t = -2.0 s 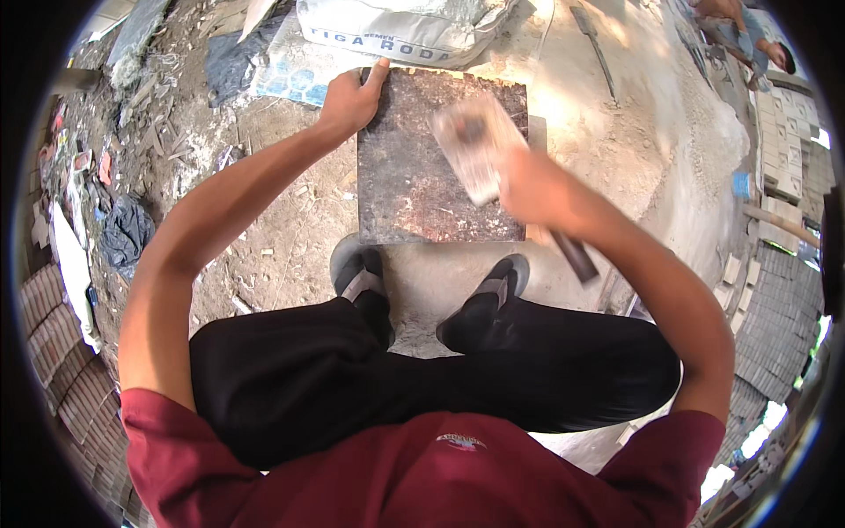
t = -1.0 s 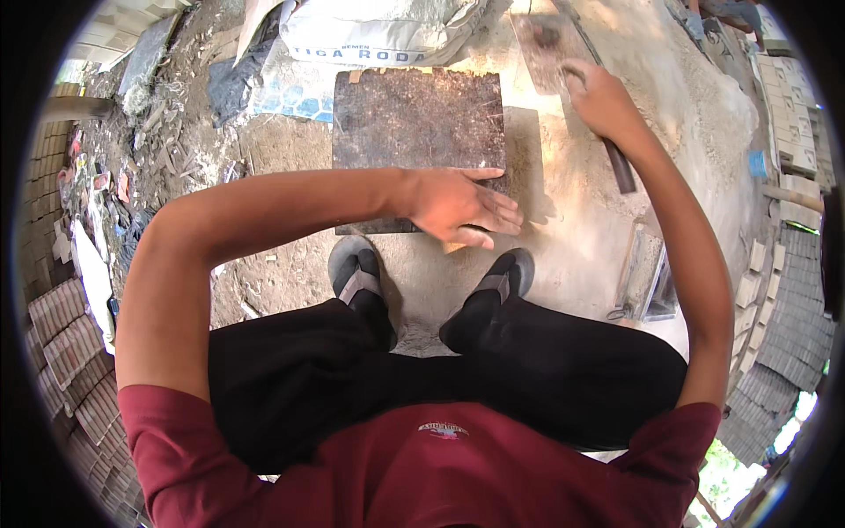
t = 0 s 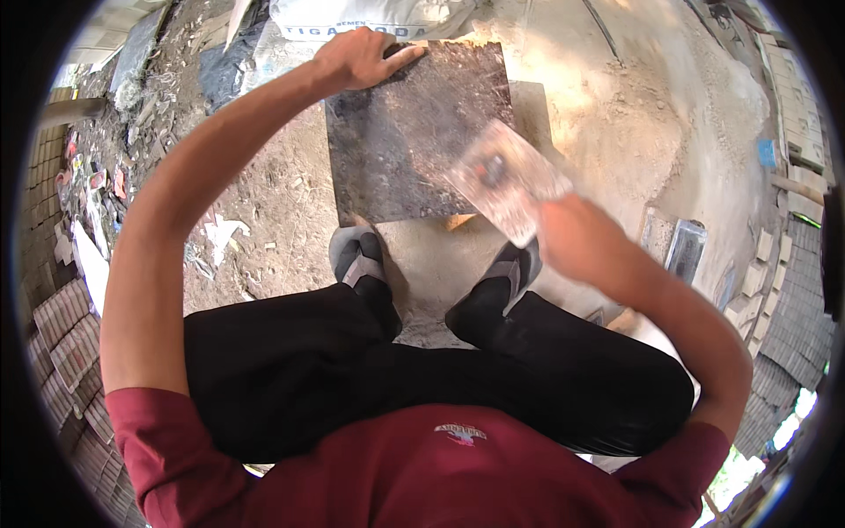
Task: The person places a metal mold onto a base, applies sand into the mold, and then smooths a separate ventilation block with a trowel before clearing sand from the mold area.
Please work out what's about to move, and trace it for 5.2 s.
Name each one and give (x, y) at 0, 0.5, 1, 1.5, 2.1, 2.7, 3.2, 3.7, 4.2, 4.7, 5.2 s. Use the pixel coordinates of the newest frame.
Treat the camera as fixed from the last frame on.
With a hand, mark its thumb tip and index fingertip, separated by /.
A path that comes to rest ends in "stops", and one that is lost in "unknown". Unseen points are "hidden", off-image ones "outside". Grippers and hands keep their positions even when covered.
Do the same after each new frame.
rectangular metal trowel: (515, 187) (526, 186) (523, 185) (674, 160) (583, 156) (572, 186) (589, 149) (591, 142) (571, 186) (541, 200) (542, 210)
dark square wooden board: (419, 132) (421, 134) (418, 131) (482, 95) (571, 163) (586, 181) (584, 177) (578, 167) (577, 175) (580, 180) (582, 182)
left hand: (421, 52)/(377, 56) (424, 52)/(388, 51) (421, 51)/(387, 49) (516, 10)/outside (551, 151)/(535, 129) (544, 192)/(574, 138) (541, 192)/(563, 134) (538, 182)/(556, 126) (535, 187)/(555, 129) (573, 138)/(558, 138) (583, 171)/(561, 144)
right hand: (555, 231)/(543, 215) (589, 216)/(563, 199) (561, 213)/(553, 208) (679, 206)/(686, 202) (582, 191)/(559, 194) (567, 204)/(547, 212) (593, 193)/(561, 198) (599, 186)/(573, 197) (566, 206)/(550, 224) (546, 241)/(519, 251) (532, 236)/(517, 249)

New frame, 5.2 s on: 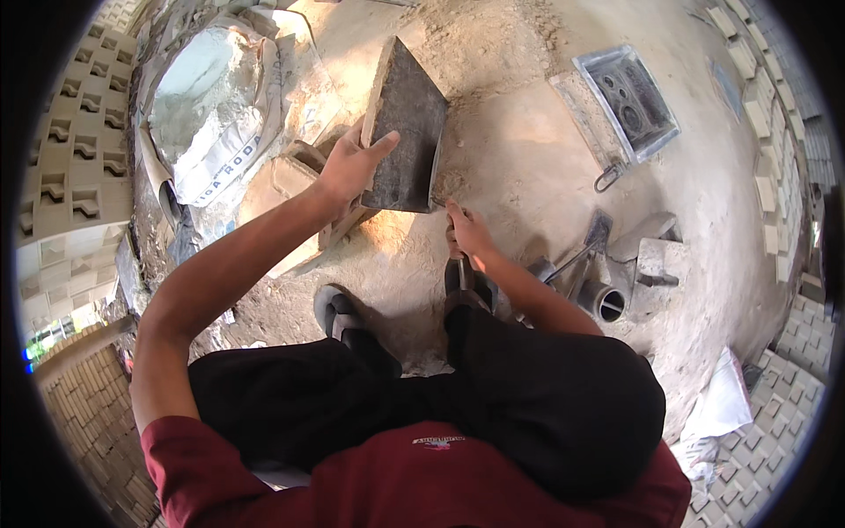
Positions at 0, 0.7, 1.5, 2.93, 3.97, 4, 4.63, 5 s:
rectangular metal trowel: (437, 174) (488, 52) (507, 78) (345, 131) (489, 119) (490, 130) (495, 61) (541, 46)
dark square wooden board: (407, 128) (371, 65) (397, 104) (315, 189) (271, 221) stops
left hand: (383, 124)/(377, 119) (276, 98)/(291, 104) (365, 97)/(360, 58) (278, 247)/(257, 214) (400, 107)/(394, 80) (406, 111)/(400, 83) (384, 45)/(377, 27) (447, 29)/(428, 18)
right hand: (447, 202)/(446, 223) (489, 87)/(484, 101) (465, 139)/(487, 135) (341, 205)/(358, 197) (480, 151)/(479, 167) (482, 161)/(481, 176) (488, 72)/(490, 89) (525, 83)/(538, 71)

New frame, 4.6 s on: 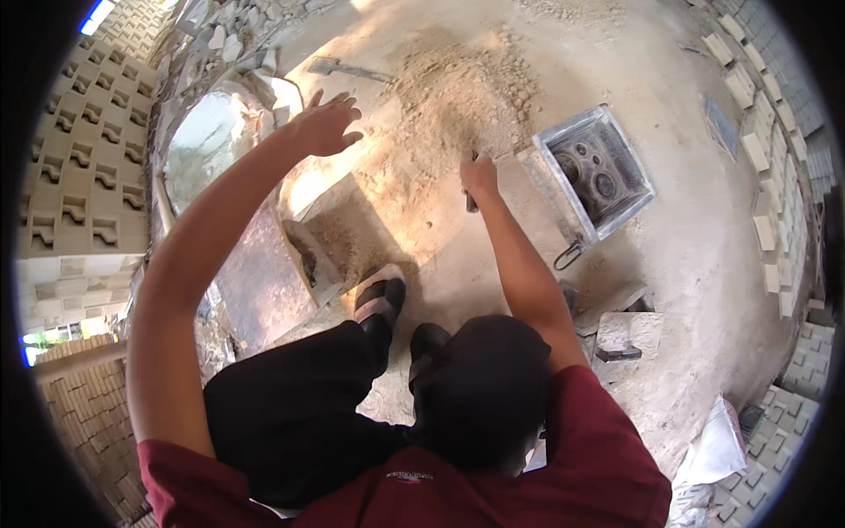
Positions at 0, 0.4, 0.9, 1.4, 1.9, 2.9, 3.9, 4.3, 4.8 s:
rectangular metal trowel: (473, 139) (514, 123) (512, 98) (505, 113) (489, 116) (496, 100) (504, 106) (485, 98) (462, 115)
left hand: (358, 138)/(355, 117) (426, 108)/(411, 94) (464, 128)/(453, 114) (443, 115)/(447, 119) (445, 140)/(439, 131) (450, 140)/(445, 105) (450, 138)/(438, 120) (426, 132)/(428, 123) (409, 97)/(402, 104)
right hand: (465, 151)/(469, 166) (496, 164)/(510, 150) (518, 135)/(521, 123) (499, 157)/(512, 151) (495, 162)/(505, 154) (488, 130)/(496, 132) (500, 152)/(515, 143) (480, 139)/(495, 131) (475, 166)/(485, 149)

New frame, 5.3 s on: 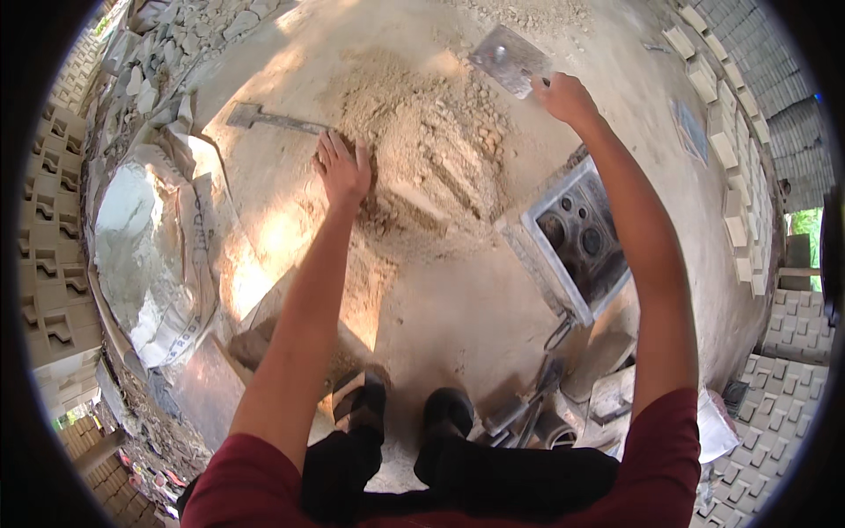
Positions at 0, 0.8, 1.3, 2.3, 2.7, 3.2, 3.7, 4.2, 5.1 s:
rectangular metal trowel: (512, 63) (470, 80) (455, 92) (408, 161) (414, 182) (506, 134) (486, 114) (535, 101) (585, 158)
left hand: (368, 142)/(333, 132) (378, 146)/(344, 132) (370, 147)/(361, 142) (340, 173)/(359, 164) (346, 185)/(355, 173) (395, 160)/(381, 148) (431, 87)/(410, 83) (466, 166)/(463, 131) (467, 152)/(465, 139)
right hand: (531, 77)/(549, 92) (494, 117)/(516, 125) (448, 167)/(468, 161) (412, 226)/(432, 212) (421, 247)/(441, 232) (469, 184)/(484, 184) (472, 150)/(486, 155) (523, 154)/(540, 166) (578, 203)/(585, 220)

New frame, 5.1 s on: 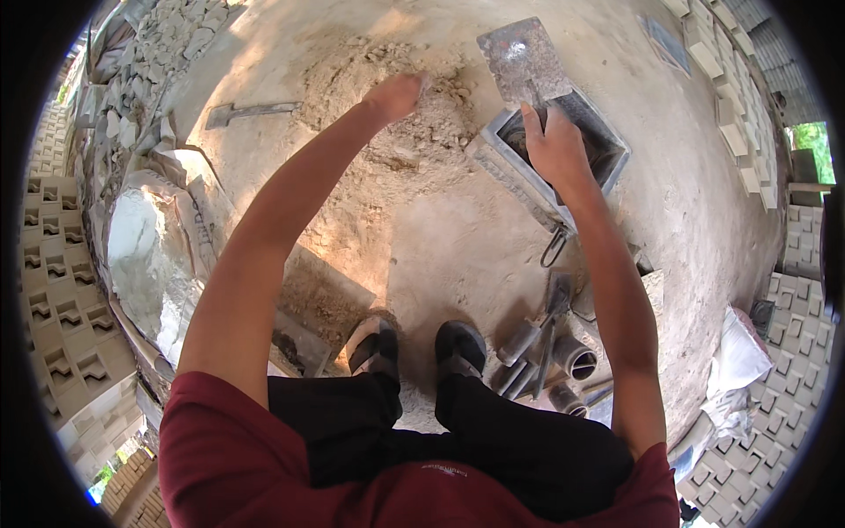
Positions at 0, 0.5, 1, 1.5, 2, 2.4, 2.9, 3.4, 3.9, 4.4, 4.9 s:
rectangular metal trowel: (524, 66) (548, 69) (597, 91) (655, 157) (636, 167) (628, 164) (596, 224) (661, 191) (640, 164) (628, 191) (627, 189)
square metal mold: (554, 156) (554, 156) (554, 156) (560, 150) (552, 149) (545, 143) (538, 166) (533, 187) (522, 182) stops
left hand: (421, 93)/(416, 83) (461, 90)/(455, 73) (445, 80)/(442, 75) (526, 86)/(526, 104) (525, 95)/(524, 108) (523, 93)/(522, 107) (509, 114)/(506, 132) (445, 188)/(464, 166) (382, 161)/(400, 144) (482, 127)/(463, 125) (481, 164)/(476, 159)
right hand: (526, 108)/(543, 126) (559, 115)/(567, 137) (599, 128)/(602, 149) (639, 160)/(625, 169) (620, 171)/(610, 175) (615, 171)/(602, 174) (603, 205)/(588, 206) (627, 209)/(617, 216) (627, 178)/(620, 194) (595, 191)/(595, 202) (562, 221)/(557, 226)

